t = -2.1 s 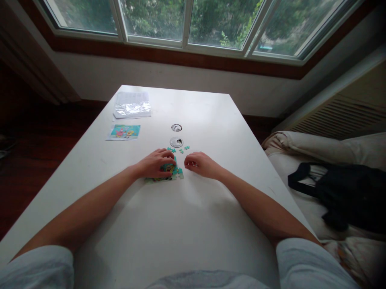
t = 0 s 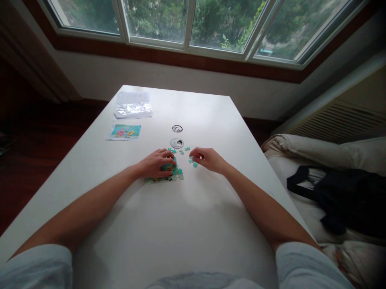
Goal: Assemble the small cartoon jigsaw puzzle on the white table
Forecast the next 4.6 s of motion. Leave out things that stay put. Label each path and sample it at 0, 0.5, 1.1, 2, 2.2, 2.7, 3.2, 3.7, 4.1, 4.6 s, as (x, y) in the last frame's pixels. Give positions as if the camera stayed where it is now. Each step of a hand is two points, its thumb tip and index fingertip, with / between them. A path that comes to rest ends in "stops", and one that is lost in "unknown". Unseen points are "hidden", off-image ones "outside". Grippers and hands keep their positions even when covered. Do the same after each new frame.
small teal jigsaw piece: (191, 157) (176, 172) (176, 172) (178, 171) hidden hidden hidden hidden hidden hidden
left hand: (171, 173)/(176, 168) (172, 173)/(175, 167) (171, 173)/(175, 167) (172, 173)/(175, 167) (173, 173)/(177, 168) (176, 179)/(184, 170) (165, 158)/(170, 152) (161, 155)/(167, 151) (156, 150)/(165, 147) (150, 156)/(154, 154)
right hand: (195, 160)/(191, 158) (179, 177)/(176, 177) (178, 176)/(176, 177) (178, 178)/(180, 177) (182, 166)/(184, 168) (196, 152)/(195, 153) (197, 166)/(192, 155) (198, 161)/(196, 157) (197, 158)/(198, 156) (198, 156)/(196, 154)

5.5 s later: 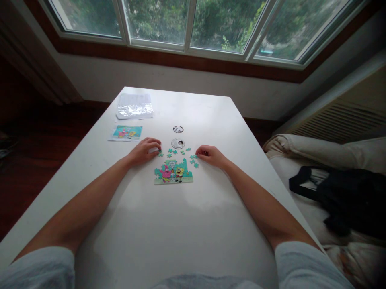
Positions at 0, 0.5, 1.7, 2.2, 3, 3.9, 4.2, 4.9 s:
small teal jigsaw piece: (192, 161) (192, 161) (191, 161) (184, 162) (183, 162) (181, 164) (181, 165) hidden
left hand: (159, 152)/(161, 152) (158, 152)/(161, 151) (159, 152)/(162, 152) (174, 159)/(176, 159) (166, 164)/(165, 164) (154, 170)/(157, 170) (155, 155)/(157, 155) (159, 150)/(162, 151)
right hand: (198, 156)/(197, 156) (198, 164)/(197, 163) (193, 163)/(192, 163) (184, 163)/(186, 162) (184, 164)/(184, 163) (183, 168)/(182, 168) (182, 169)/(181, 170) (180, 169)/(173, 158)

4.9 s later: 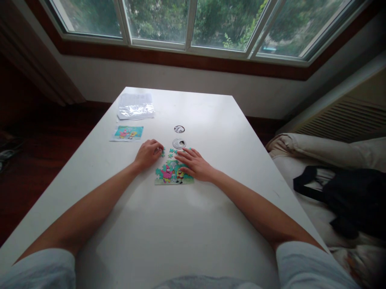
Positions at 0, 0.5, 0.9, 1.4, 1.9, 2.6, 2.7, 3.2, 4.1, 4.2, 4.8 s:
left hand: (160, 150)/(163, 151) (171, 156)/(174, 153) (172, 158)/(174, 156) (168, 157)/(168, 154) (167, 158)/(169, 156) (159, 155)/(159, 156) (160, 158)/(161, 158) stops
right hand: (181, 169)/(174, 158) (186, 157)/(179, 156) (181, 167)/(178, 167) (181, 168)/(179, 168) (181, 169)/(179, 169) (182, 170)/(180, 170) (182, 170)/(180, 170) (182, 170)/(180, 169) (182, 170)/(181, 167) stops

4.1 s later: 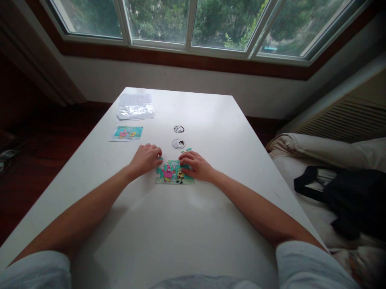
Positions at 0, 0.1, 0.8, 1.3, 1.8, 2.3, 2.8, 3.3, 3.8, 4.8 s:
small teal jigsaw piece: (160, 158) (160, 157) (159, 157) (159, 160) (161, 161) (163, 166) (163, 165) (163, 165) (163, 165) hidden
left hand: (161, 160)/(160, 158) (160, 159)/(160, 158) (160, 160)/(159, 158) (159, 162)/(158, 160) (161, 160)/(161, 160) (161, 168)/(161, 169) (162, 166)/(162, 167) (162, 167)/(162, 168) (162, 168)/(161, 168) (158, 174)/(156, 174)
right hand: (182, 171)/(181, 167) (182, 171)/(181, 167) (182, 171)/(181, 167) (182, 171)/(182, 167) (183, 170)/(182, 166) (185, 166)/(184, 163) (186, 164)/(185, 162) (186, 164)/(184, 162) (186, 164)/(184, 162) (193, 155)/(190, 151)

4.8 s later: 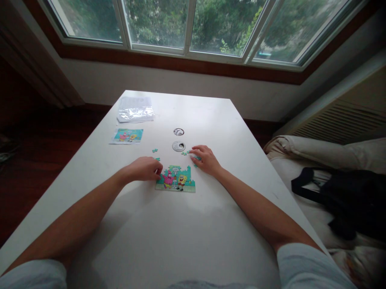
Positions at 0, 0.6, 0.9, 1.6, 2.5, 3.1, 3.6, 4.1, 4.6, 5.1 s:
small teal jigsaw piece: (184, 153) (184, 153) (185, 152) (189, 151) (195, 152) (181, 159) (178, 164) (187, 152) (189, 155) (188, 158)
left hand: (159, 177)/(157, 177) (172, 172)/(173, 171) (172, 171)/(172, 170) (173, 169)/(174, 170) (172, 168)/(174, 170) (172, 168)/(173, 170) (172, 169)/(173, 170) (165, 158)/(168, 160) (159, 153)/(162, 152) (153, 164)/(159, 158)
right hand: (193, 157)/(190, 153) (189, 155)/(183, 154) (187, 154)/(182, 153) (192, 153)/(187, 152) (195, 154)/(193, 151) (181, 159)/(180, 155) (179, 163)/(179, 159) (187, 153)/(188, 149) (191, 154)/(189, 152) (200, 155)/(199, 154)

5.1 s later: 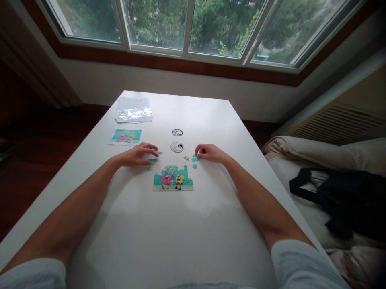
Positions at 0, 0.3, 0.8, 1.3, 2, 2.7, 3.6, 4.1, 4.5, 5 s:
small teal jigsaw piece: (186, 158) (186, 158) (185, 158) (184, 158) (184, 158) (184, 158) (184, 156) (188, 157) (188, 156) (173, 168)
left hand: (151, 164)/(157, 158) (156, 161)/(160, 157) (154, 152)/(158, 150) (156, 158)/(161, 157) (160, 157)/(163, 158) (157, 158)/(164, 158) (157, 167)/(161, 165) (163, 170)/(163, 160) (157, 173)/(160, 158) (163, 177)/(165, 162)
right hand: (199, 156)/(197, 155) (195, 156)/(193, 155) (190, 161)/(187, 159) (194, 155)/(193, 156) (193, 156)/(191, 157) (190, 161)/(189, 160) (191, 161)/(185, 158) (191, 162)/(188, 157) (190, 160)/(189, 159) (173, 168)/(173, 168)

